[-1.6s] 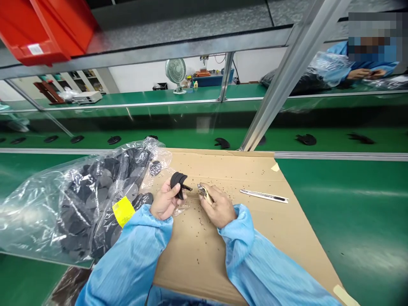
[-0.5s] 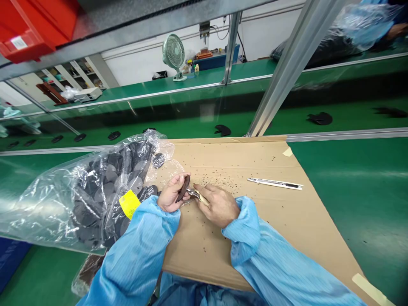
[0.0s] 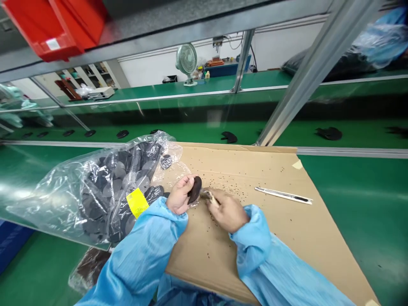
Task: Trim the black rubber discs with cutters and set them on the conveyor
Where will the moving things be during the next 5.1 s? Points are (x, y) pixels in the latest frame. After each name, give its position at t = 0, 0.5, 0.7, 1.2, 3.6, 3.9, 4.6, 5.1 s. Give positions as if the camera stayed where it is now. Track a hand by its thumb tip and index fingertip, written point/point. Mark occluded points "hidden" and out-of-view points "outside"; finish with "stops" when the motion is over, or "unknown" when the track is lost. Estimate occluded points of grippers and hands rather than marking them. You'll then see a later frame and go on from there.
small metal cutters: (210, 198) (175, 170) (183, 166) (205, 154) hidden (212, 191) (216, 197) (216, 200)
black curved rubber part: (194, 190) (195, 240) (191, 241) (207, 202) hidden (193, 186) (200, 192) (200, 189)
flat black rubber disc: (166, 162) (166, 162) (164, 163) (194, 157) hidden hidden hidden hidden
left hand: (193, 178)/(195, 177) (188, 225)/(212, 216) (184, 226)/(210, 220) (192, 201)/(201, 194) unknown
right hand: (211, 200)/(204, 192) (175, 172)/(170, 169) (163, 167)/(160, 157) (193, 155)/(198, 156) unknown

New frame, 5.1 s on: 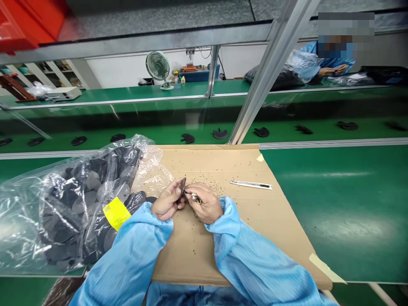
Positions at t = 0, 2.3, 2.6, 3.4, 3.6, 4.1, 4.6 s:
small metal cutters: (196, 198) hidden (197, 190) (185, 187) (185, 186) (186, 188) (187, 191)
black curved rubber part: (181, 190) hidden (144, 137) stops
black curved rubber part: (187, 138) hidden (143, 171) (163, 181) stops

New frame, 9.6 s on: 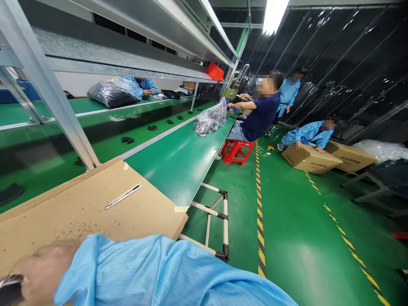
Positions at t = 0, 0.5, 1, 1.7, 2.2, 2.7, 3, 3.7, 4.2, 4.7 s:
small metal cutters: hidden hidden (36, 255) (15, 288) (40, 251) (36, 258) (38, 254) (31, 262) (20, 284) (48, 248)
flat black rubber disc: hidden hidden (35, 295) outside outside outside outside hidden hidden hidden

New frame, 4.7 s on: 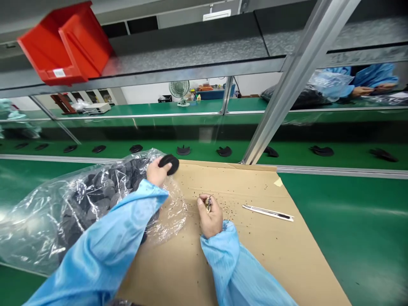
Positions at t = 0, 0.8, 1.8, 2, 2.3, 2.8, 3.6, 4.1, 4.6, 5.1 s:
small metal cutters: (208, 204) (204, 203) (194, 207) (193, 208) (193, 207) (194, 207) (194, 208) (194, 207) (196, 207) (189, 215)
black curved rubber part: (169, 164) (148, 147) stops
black curved rubber part: (184, 150) (185, 149) (174, 196) (174, 197) (174, 197) (173, 197) (173, 196) (173, 196) (174, 195) (172, 206)
left hand: (170, 163)/(167, 156) (188, 153)/(187, 147) (177, 194)/(175, 186) (177, 194)/(176, 187) (178, 194)/(176, 188) (176, 194)/(174, 188) (176, 194)/(174, 188) (177, 194)/(175, 188) (174, 191)/(173, 185) (176, 193)/(177, 192)
right hand: (200, 200)/(200, 198) (196, 199)/(196, 199) (192, 209)/(190, 196) (190, 210)/(189, 197) (193, 209)/(190, 197) (196, 208)/(191, 197) (194, 209)/(191, 199) (197, 211)/(190, 199) (194, 209)/(191, 200) (188, 219)/(181, 206)

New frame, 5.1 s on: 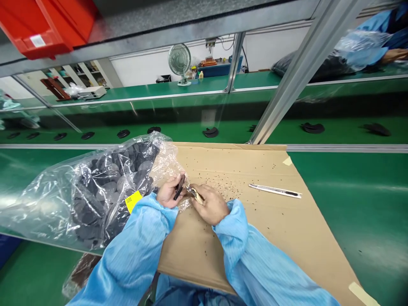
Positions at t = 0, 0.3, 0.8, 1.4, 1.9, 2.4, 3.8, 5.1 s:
small metal cutters: (196, 195) (194, 200) (194, 202) (197, 199) (185, 194) (160, 193) (220, 186) (214, 197)
black curved rubber part: (179, 187) (178, 191) (180, 193) (182, 189) (171, 254) (146, 229) (201, 185) (199, 192)
flat black rubber disc: hidden hidden hidden hidden (154, 197) (150, 200) (199, 182) hidden
left hand: (182, 174)/(183, 173) (184, 178)/(184, 178) (185, 181)/(186, 181) (186, 178)/(188, 177) (169, 255)/(170, 245) (144, 225)/(149, 221) (205, 186)/(202, 181) (200, 185)/(206, 184)
right hand: (195, 199)/(188, 187) (193, 204)/(183, 193) (196, 207)/(183, 199) (193, 205)/(188, 201) (182, 197)/(181, 197) (160, 200)/(154, 193) (209, 186)/(212, 183) (207, 195)/(202, 191)

